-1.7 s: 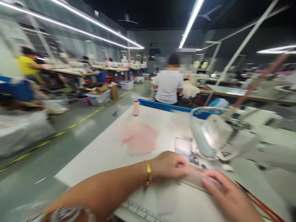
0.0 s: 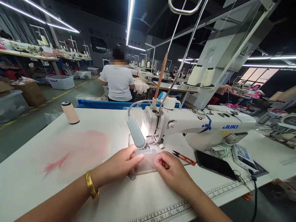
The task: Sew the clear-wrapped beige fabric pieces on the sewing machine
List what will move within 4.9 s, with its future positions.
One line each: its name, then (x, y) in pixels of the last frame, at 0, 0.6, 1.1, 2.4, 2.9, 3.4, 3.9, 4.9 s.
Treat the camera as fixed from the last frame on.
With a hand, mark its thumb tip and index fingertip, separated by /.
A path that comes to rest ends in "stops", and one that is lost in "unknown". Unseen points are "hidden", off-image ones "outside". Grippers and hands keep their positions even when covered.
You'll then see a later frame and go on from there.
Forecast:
sheer pale pink mesh fabric piece: (148, 163) (152, 170) (136, 164) (137, 165) (138, 164) (138, 165) (140, 167) (141, 166)
left hand: (145, 154)/(139, 162) (152, 178)/(135, 196) (142, 147)/(137, 163) (138, 153)/(130, 154) (138, 151)/(134, 152) (139, 150)/(139, 157) (141, 158)/(142, 164) (141, 157)/(143, 163)
right hand: (156, 163)/(158, 169) (154, 186)/(158, 178) (155, 165)/(151, 164) (142, 185)/(141, 189) (145, 182)/(144, 185) (145, 180)/(143, 186) (145, 180)/(140, 185) (146, 181)/(142, 184)

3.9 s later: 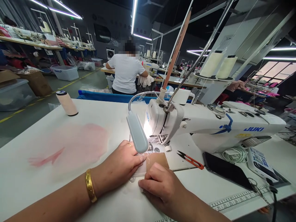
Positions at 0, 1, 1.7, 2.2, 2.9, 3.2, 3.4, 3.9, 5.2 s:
sheer pale pink mesh fabric piece: (140, 168) (141, 168) (141, 167) (140, 164) (143, 163) stops
left hand: (142, 158)/(143, 165) (142, 157)/(144, 164) (141, 161)/(138, 168) (139, 148)/(139, 154) (141, 156)/(141, 159) (141, 155)/(142, 158) (142, 155)/(142, 158) (142, 155)/(142, 157) (140, 163)/(139, 173)
right hand: (146, 184)/(140, 190) (147, 186)/(142, 189) (148, 193)/(145, 191) (152, 171)/(144, 171) (151, 167)/(145, 168) (151, 166)/(148, 172) (151, 166)/(150, 174) (151, 167)/(150, 176) (151, 174)/(146, 179)

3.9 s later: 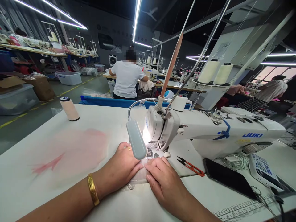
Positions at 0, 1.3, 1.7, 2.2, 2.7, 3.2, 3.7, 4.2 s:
sheer pale pink mesh fabric piece: (142, 169) (143, 171) (144, 169) (144, 168) (145, 167) (145, 165) (146, 164) (146, 162)
left hand: (141, 161)/(141, 163) (139, 169)/(138, 180) (141, 173)/(137, 184) (141, 167)/(139, 180) (137, 169)/(140, 180) (137, 166)/(137, 178) (137, 168)/(139, 180) (136, 168)/(137, 179)
right hand: (151, 174)/(150, 183) (151, 181)/(145, 187) (151, 182)/(146, 189) (152, 177)/(148, 185) (152, 178)/(146, 185) (154, 175)/(148, 183) (154, 174)/(147, 179) (153, 172)/(145, 174)

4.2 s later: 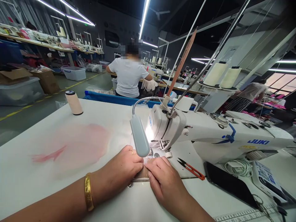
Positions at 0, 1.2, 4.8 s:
right hand: (152, 171)/(145, 172) (157, 166)/(153, 159) (153, 170)/(148, 170)

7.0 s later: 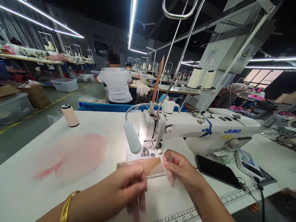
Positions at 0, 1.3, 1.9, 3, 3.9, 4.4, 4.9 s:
sheer pale pink mesh fabric piece: (155, 178) (133, 169) (135, 170) (139, 172) (141, 170) stops
left hand: (151, 187)/(141, 193) (141, 150)/(136, 166) (136, 156)/(133, 156) (140, 163)/(142, 170) (138, 165)/(140, 166) (138, 160)/(138, 165) (138, 161)/(139, 165)
right hand: (163, 159)/(166, 164) (161, 178)/(157, 163) (148, 191)/(148, 199) (145, 189)/(144, 194) (148, 173)/(143, 176) (149, 169)/(144, 173) (149, 169)/(147, 177)

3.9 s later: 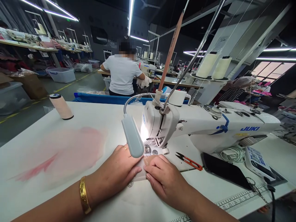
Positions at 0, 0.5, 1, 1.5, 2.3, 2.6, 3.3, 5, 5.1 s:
left hand: (138, 164)/(140, 164) (139, 158)/(138, 163) (139, 159)/(139, 164) (138, 167)/(136, 175) (139, 168)/(135, 178) unknown
right hand: (150, 173)/(144, 176) (151, 167)/(145, 172) (151, 168)/(148, 177) (151, 169)/(146, 176) (151, 171)/(144, 176) (153, 174)/(144, 178) (152, 176)/(143, 180) (154, 176)/(145, 180) (154, 176)/(146, 182)

